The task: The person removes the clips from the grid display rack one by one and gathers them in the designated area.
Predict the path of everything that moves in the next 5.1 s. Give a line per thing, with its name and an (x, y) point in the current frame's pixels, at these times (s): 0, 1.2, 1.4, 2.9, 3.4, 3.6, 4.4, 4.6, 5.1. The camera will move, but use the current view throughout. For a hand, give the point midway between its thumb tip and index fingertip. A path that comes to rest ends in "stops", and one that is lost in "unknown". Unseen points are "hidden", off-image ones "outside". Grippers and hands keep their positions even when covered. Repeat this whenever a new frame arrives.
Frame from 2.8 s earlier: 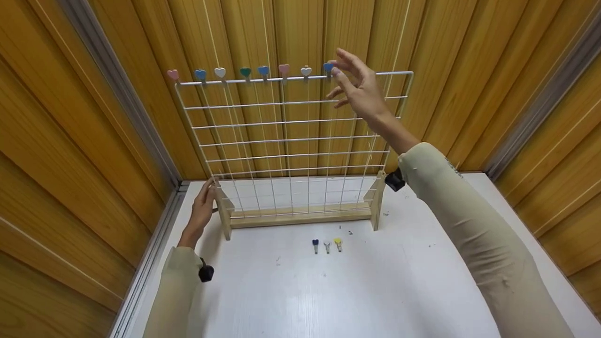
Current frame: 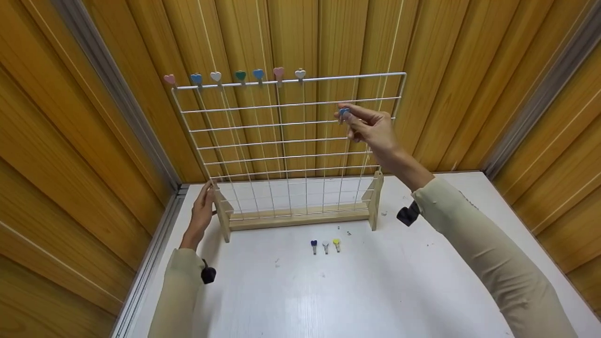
light blue heart clip: (345, 115) (355, 168) (355, 178) (350, 236) (347, 240) stops
right hand: (345, 114) (356, 170) (356, 180) (353, 237) (350, 241) (352, 241) (358, 229) (357, 223) (348, 192)

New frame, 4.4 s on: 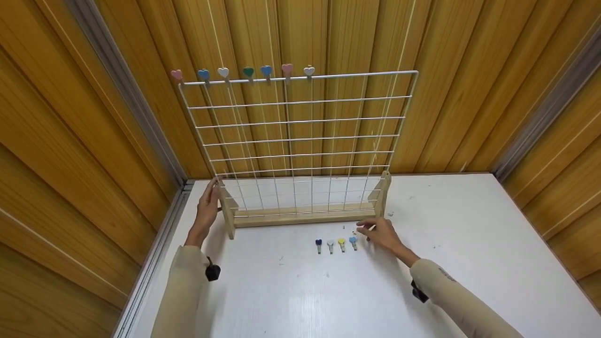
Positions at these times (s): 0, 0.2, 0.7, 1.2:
right hand: (363, 230) (363, 224) (354, 192) (337, 154)

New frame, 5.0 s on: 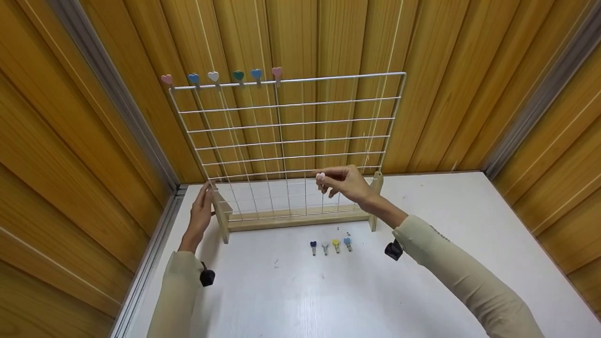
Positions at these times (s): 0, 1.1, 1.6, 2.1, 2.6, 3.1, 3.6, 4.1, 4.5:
white heart clip: (320, 178) (326, 253) (320, 263) (316, 268) stops
right hand: (321, 179) (327, 255) (323, 265) (319, 268) (317, 266) (318, 265) (319, 242) (310, 189) (299, 143)

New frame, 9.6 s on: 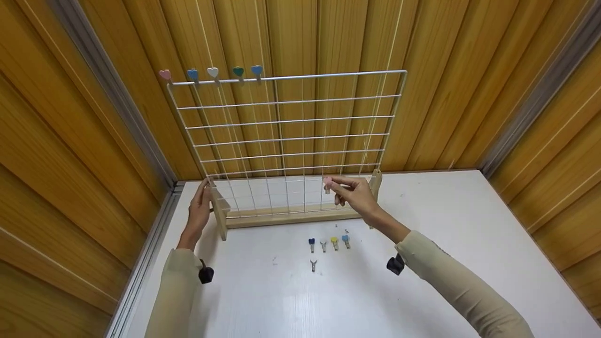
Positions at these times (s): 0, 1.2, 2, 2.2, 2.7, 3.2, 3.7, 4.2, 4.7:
pink heart clip: (327, 183) (332, 251) (325, 261) stops
right hand: (332, 183) (335, 254) (328, 261) (328, 260) (328, 261) (328, 258) (325, 232) (305, 169) (285, 103)

